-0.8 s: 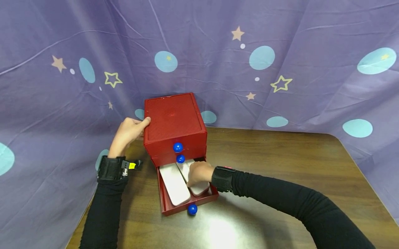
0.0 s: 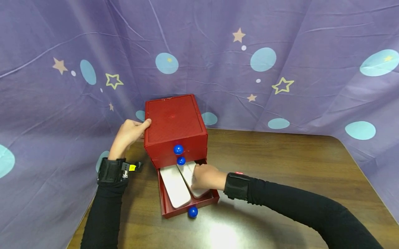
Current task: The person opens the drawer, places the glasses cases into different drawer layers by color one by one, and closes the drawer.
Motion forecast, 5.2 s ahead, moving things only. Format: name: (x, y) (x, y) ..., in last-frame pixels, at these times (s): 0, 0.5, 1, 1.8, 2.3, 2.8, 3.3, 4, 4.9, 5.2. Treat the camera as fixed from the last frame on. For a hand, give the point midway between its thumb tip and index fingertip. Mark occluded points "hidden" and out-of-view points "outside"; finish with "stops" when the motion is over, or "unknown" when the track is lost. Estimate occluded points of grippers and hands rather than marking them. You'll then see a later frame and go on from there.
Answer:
red drawer with blue knob: (188, 194) (188, 194) (188, 194) (188, 194) (189, 194) (188, 194) (189, 193) (187, 187) (184, 179) (184, 176)
white glasses case: (194, 178) (194, 178) (194, 178) (194, 178) (194, 178) (194, 178) (194, 178) (194, 175) (193, 168) (193, 167)
right hand: (198, 183) (193, 184) (189, 203) (190, 230) (193, 229) (195, 228) (196, 227) (195, 219) (189, 199) (188, 195)

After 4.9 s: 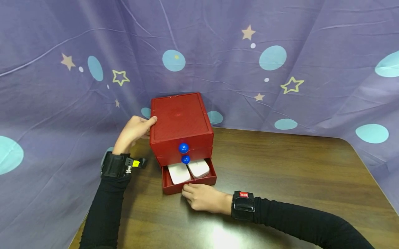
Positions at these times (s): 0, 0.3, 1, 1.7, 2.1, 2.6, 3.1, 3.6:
red drawer with blue knob: (189, 178) (188, 175) (187, 170) (186, 167) stops
right hand: (193, 198) (192, 194) (189, 183) (188, 178) (188, 177) (188, 176) (188, 176) (188, 183)

